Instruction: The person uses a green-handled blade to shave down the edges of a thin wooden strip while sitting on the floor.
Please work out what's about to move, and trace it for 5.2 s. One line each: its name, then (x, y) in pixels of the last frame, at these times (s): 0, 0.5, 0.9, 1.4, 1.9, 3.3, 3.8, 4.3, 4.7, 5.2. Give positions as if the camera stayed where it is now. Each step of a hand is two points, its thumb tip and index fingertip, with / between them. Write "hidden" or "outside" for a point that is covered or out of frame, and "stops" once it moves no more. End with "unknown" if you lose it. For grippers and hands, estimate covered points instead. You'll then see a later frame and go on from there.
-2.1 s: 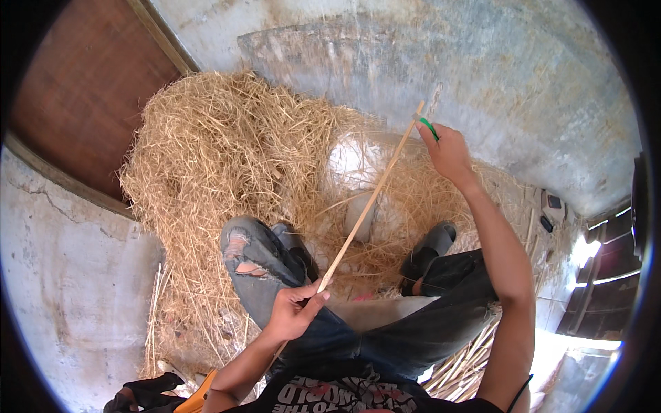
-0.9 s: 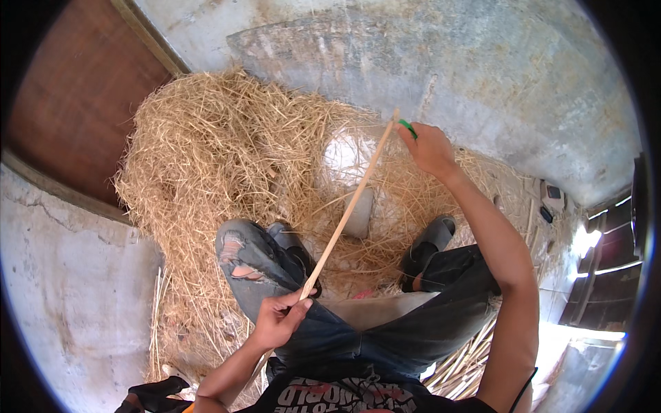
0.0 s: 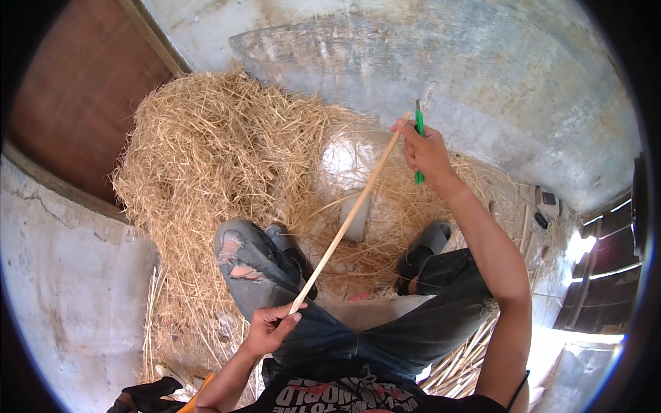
thin wooden strip: (343, 229) (330, 240) (326, 242) (322, 248) (307, 252) (315, 262) (317, 269) (329, 281) (318, 271) (322, 273)
green-handled utility knife: (419, 132) (367, 191) (351, 218) (370, 177) (387, 159) (350, 217) (397, 155) (399, 159) (374, 189) (362, 204)
left hand: (297, 317)/(305, 306) (310, 301)/(318, 289) (320, 281)/(323, 260) (316, 279)/(319, 259) (297, 291)/(308, 277) (306, 299)/(307, 279) (306, 311)/(311, 292) (307, 318)/(316, 303) (312, 307)/(312, 288) (319, 303)/(316, 285)
right hand: (402, 121)/(393, 135) (342, 202)/(347, 215) (340, 230)/(360, 230) (359, 182)/(376, 190) (383, 164)/(390, 171) (342, 224)/(359, 223) (387, 160)/(399, 175) (385, 157)/(401, 176) (363, 194)/(377, 203) (352, 212)/(368, 214)

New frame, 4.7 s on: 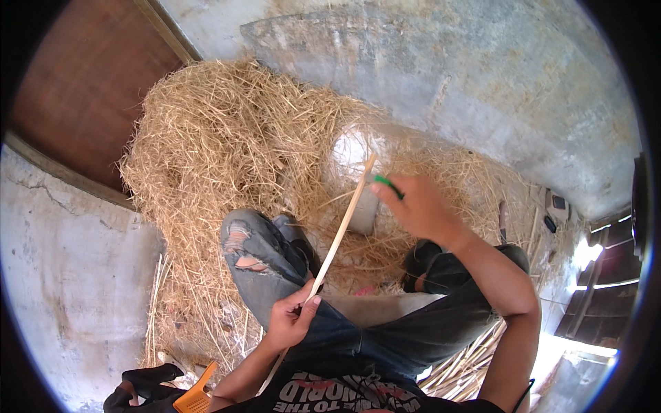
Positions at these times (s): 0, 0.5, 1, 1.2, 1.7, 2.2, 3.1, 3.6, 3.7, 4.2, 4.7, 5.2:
thin wooden strip: (325, 265) (330, 267) (326, 271) (328, 263) (325, 271) (331, 249) (325, 268) (364, 230) (367, 228) (364, 194) (363, 206) (368, 204)
green-handled utility knife: (387, 184) (374, 199) (372, 203) (348, 249) (346, 251) (344, 253) (379, 182) (451, 131) (458, 127) (366, 207) (397, 174) (406, 177)
left hand: (317, 301)/(319, 282) (324, 298)/(322, 279) (318, 298)/(317, 278) (322, 292)/(320, 275) (313, 302)/(313, 288) (323, 288)/(324, 270) (315, 304)/(319, 283) (304, 305)/(312, 296) (301, 307)/(308, 300) (318, 287)/(325, 277) (324, 288)/(340, 275) (325, 283)/(345, 270)
right hand: (376, 188)/(389, 197) (363, 206)/(379, 209) (363, 210)/(380, 216) (340, 260)/(363, 257) (420, 141)/(431, 166) (337, 265)/(355, 258) (358, 184)/(367, 199) (431, 119)/(427, 138) (440, 113)/(435, 134) (344, 224)/(359, 224) (375, 173)/(372, 190) (375, 184)/(380, 192)

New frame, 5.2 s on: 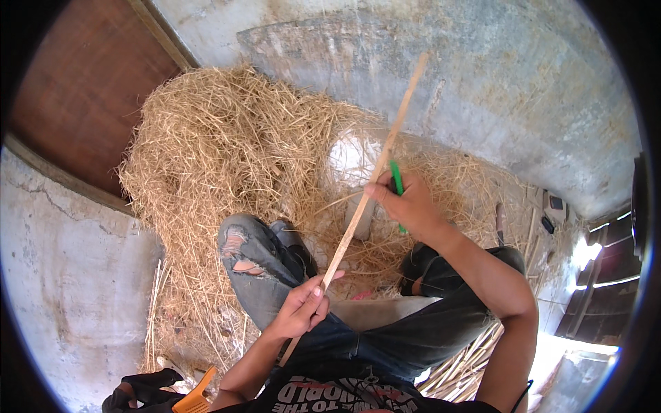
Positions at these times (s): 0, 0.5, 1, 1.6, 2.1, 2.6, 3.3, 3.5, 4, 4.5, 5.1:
thin wooden strip: (360, 209) (344, 207) (351, 225) (347, 248) (341, 216) (344, 246) (347, 228) (343, 226) (341, 217) (343, 202) (346, 201)
green-handled utility knife: (398, 181) (359, 221) (403, 159) (398, 163) (394, 167) (400, 152) (409, 133) (398, 150) (355, 200) (345, 208) (342, 217)
left hand: (319, 286)/(340, 273) (314, 276)/(330, 251) (317, 303)/(322, 274) (314, 318)/(318, 290) (298, 309)/(304, 281) (301, 326)/(306, 302) (295, 323)/(301, 297) (300, 318)/(304, 291) (303, 308)/(306, 282) (313, 292)/(315, 264) (316, 284)/(324, 256)
right hand: (367, 188)/(373, 197) (350, 233)/(360, 232) (388, 161)/(401, 179) (408, 145)/(413, 165) (386, 168)/(392, 176) (411, 144)/(409, 151) (413, 132)/(414, 150) (397, 153)/(404, 167) (364, 201)/(374, 208) (351, 217)/(364, 222) (348, 221)/(362, 225)

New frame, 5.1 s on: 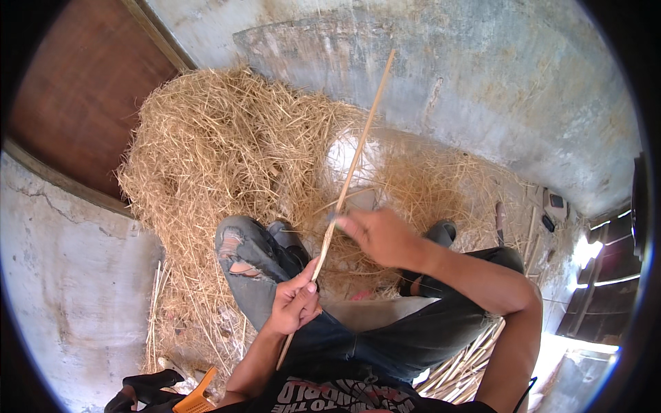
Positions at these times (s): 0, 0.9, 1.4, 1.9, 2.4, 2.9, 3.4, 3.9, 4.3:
thin wooden strip: (341, 201) (334, 197) (333, 199) (334, 200) (338, 210) (341, 205) (339, 217) (319, 229) (316, 229)
green-handled utility knife: (337, 218) (365, 200) (352, 232) (357, 213) (361, 196) (344, 235) (390, 158) (488, 100) (352, 201)
left hand: (311, 285)/(320, 257) (312, 279)/(319, 250) (325, 273)/(316, 243) (324, 270)/(317, 246) (318, 280)/(315, 254) (307, 292)/(306, 264) (298, 297)/(301, 271) (266, 322)/(269, 299) (282, 301)/(281, 281)
right hand: (342, 222)/(358, 226) (349, 210)/(354, 218) (343, 247)/(349, 240) (347, 221)/(365, 225) (352, 203)/(365, 209) (338, 241)/(351, 236) (381, 159)/(389, 169) (482, 99)/(477, 117) (345, 207)/(360, 209)

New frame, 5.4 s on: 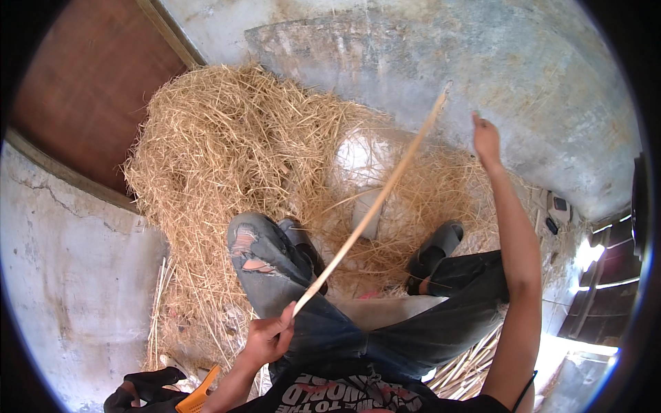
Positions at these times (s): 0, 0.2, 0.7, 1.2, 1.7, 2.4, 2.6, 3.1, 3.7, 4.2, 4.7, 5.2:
thin wooden strip: (362, 227) (317, 214) (361, 210) (359, 204) (345, 210) (355, 231) (373, 235) (370, 224) (345, 259) (331, 254) (328, 264) (327, 267)
green-handled utility knife: (477, 116) (462, 121) (391, 169) (375, 195) (355, 238) (428, 123) (437, 120) (464, 111) (409, 164) (366, 219) (378, 190) (398, 164)
left hand: (289, 324)/(292, 301) (279, 321)/(277, 299) (328, 298)/(325, 270) (342, 270)/(343, 239) (340, 259)/(338, 231) (327, 299)/(332, 267) (326, 308)/(333, 278) (316, 315)/(321, 288) (326, 305)/(331, 279) (328, 281)/(330, 254) (324, 291)/(328, 265) (320, 294)/(328, 270)
right hand: (474, 113)/(475, 126) (456, 104)/(451, 121) (368, 177)/(377, 190) (364, 202)/(367, 206) (349, 248)/(366, 240) (420, 125)/(431, 137) (460, 95)/(463, 99) (450, 101)/(442, 117) (386, 172)/(383, 182) (359, 228)/(374, 224) (367, 206)/(376, 202) (389, 170)/(403, 181)

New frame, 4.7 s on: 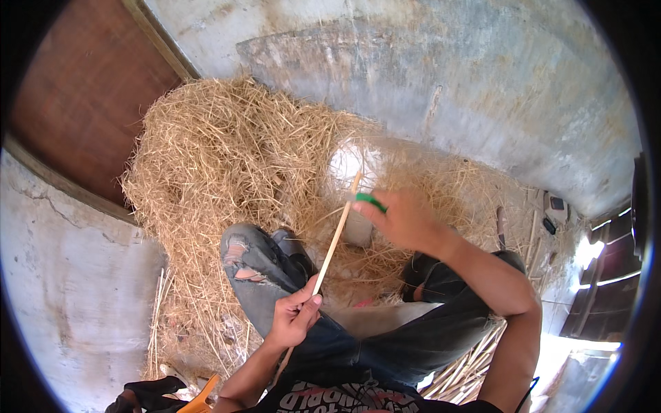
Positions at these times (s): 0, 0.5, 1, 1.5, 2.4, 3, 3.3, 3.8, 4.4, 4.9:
thin wooden strip: (321, 274) (320, 277) (324, 273) (317, 285) (332, 282) (332, 286) (320, 276) (379, 220) (412, 185) (337, 153)
green-handled utility knife: (369, 200) (389, 174) (358, 227) (434, 127) (411, 170) (406, 160) (410, 162) (462, 129) (473, 134) (361, 233)
left hand: (317, 300)/(321, 274) (313, 303)/(321, 279) (317, 301)/(325, 278) (309, 313)/(319, 290) (326, 306)/(329, 279) (324, 310)/(326, 284) (319, 301)/(317, 276) (329, 292)/(337, 276) (318, 297)/(330, 293) (353, 267)/(349, 247)
right hand: (357, 216)/(368, 212) (378, 180)/(394, 191) (354, 226)/(368, 223) (423, 126)/(433, 146) (388, 169)/(389, 187) (389, 157)/(406, 177) (390, 165)/(396, 186) (440, 122)/(430, 135) (447, 126)/(437, 140) (351, 242)/(358, 238)

